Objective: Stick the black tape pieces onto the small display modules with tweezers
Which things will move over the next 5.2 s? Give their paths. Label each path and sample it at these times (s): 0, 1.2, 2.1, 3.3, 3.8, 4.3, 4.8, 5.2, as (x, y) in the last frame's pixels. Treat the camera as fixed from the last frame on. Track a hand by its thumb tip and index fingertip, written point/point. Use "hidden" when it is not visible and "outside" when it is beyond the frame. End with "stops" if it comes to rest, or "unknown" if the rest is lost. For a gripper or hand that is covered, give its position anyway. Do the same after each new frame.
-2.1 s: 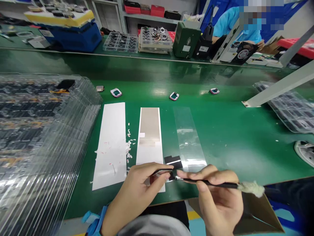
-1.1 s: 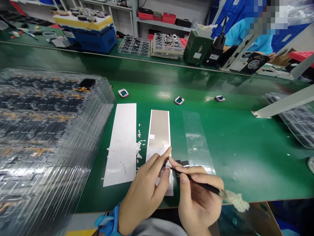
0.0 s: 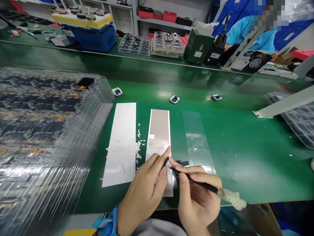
black tweezers with a white wad: (207, 186) (207, 189) (191, 90) (172, 190) (154, 183) (152, 143) (158, 149) (158, 150)
small display module: (165, 164) (166, 166) (183, 97) (171, 93) stops
small display module: (85, 82) (85, 82) (85, 82) (124, 190) (138, 165) (144, 167) (134, 163) (136, 166)
right hand: (183, 174)/(193, 179) (183, 178)/(191, 182) (182, 94)/(190, 95) (155, 178)/(154, 176) (154, 161)/(147, 158) (148, 147)/(149, 151) (134, 161)/(140, 166) (136, 162)/(143, 169)

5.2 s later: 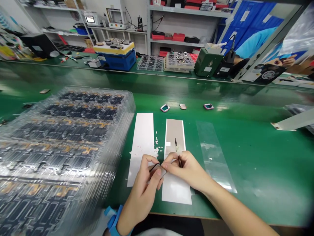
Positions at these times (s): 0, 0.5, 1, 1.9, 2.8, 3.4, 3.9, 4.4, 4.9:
black tweezers with a white wad: (179, 156) (181, 161) (179, 158) (200, 144) (221, 175) (219, 173) (219, 173) (231, 172) (234, 189)
small display module: (158, 170) (157, 171) (157, 172) hidden (174, 172) (173, 172) (173, 173) (169, 175) (190, 192)
left hand: (158, 166)/(158, 169) (157, 166)/(158, 170) (162, 168)/(159, 169) (180, 175)/(186, 172) (174, 163)/(176, 168) (174, 164)/(176, 169) (173, 164)/(176, 169) (177, 167)/(172, 169) (198, 191)/(198, 197)
right hand: (161, 166)/(164, 173) (162, 166)/(163, 172) (164, 162)/(165, 169) (187, 144)/(189, 147) (202, 168)/(205, 171) (201, 167)/(203, 170) (201, 166)/(203, 169) (212, 167)/(217, 168) (213, 190)/(216, 191)

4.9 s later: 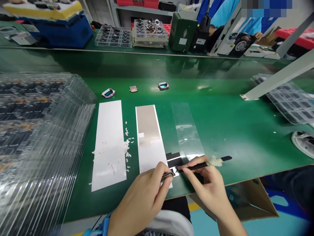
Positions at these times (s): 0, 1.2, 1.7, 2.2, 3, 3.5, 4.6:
black tweezers with a white wad: (204, 165) (219, 186) (195, 178) (190, 175) (189, 173) (187, 177) (187, 178)
small display module: (167, 175) (154, 169) (145, 164) stops
left hand: (169, 176)/(170, 181) (160, 169)/(169, 161) (150, 160)/(158, 143) (150, 163)/(151, 136) (147, 163)/(150, 137) (146, 163)/(151, 138) (147, 162)/(152, 139)
right hand: (186, 169)/(188, 170) (183, 175)/(195, 183) (168, 167)/(174, 174) (164, 165)/(170, 169) (163, 163)/(169, 167) (162, 167)/(169, 171) (163, 168)/(170, 173)

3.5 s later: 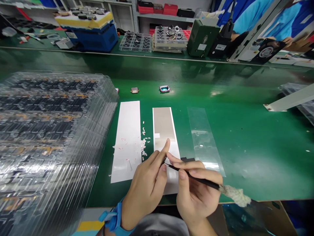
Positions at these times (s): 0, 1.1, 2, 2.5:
black tweezers with a white wad: (212, 184) (211, 185) (186, 107) (198, 89)
small display module: (164, 161) (163, 163) (171, 114) (186, 92)
left hand: (164, 164)/(170, 140) (164, 163)/(171, 141) (129, 181)/(115, 140) unknown
right hand: (183, 170)/(193, 175) (183, 172)/(193, 178) (170, 114)/(175, 119) (191, 92)/(198, 100)

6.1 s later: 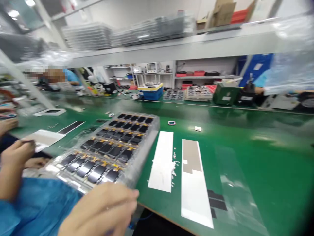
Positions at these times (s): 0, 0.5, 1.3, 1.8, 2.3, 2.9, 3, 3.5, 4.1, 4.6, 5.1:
black tweezers with a white wad: hidden hidden (192, 192) (185, 196) (186, 194) (191, 168) (188, 167) (187, 165) (187, 173) (186, 172) (212, 159)
small display module: (111, 176) (120, 181) (176, 187) (174, 194) (175, 195) (170, 191) (170, 191) (171, 193) (171, 193) (170, 194) (177, 196)

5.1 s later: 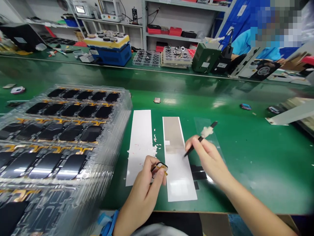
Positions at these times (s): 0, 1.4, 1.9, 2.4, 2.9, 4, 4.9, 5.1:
black tweezers with a white wad: (200, 139) (186, 164) (188, 166) (187, 166) (187, 163) (198, 144) (219, 177) (220, 178)
small display module: (159, 168) (161, 172) (162, 174) (163, 175) (163, 175) hidden (175, 168) (176, 168)
left hand: (160, 167)/(161, 173) (168, 174)/(165, 179) (168, 175)/(166, 176) (169, 174)/(168, 175) (169, 174)/(167, 174) (177, 172)/(183, 161) (171, 160)/(174, 163) (172, 161)/(176, 165)
right hand: (192, 139)/(188, 151) (169, 174)/(170, 178) (169, 173)/(169, 178) (169, 173)/(176, 179) (166, 173)/(174, 179) (184, 144)/(187, 147) (202, 170)/(207, 172) (203, 170)/(208, 173)

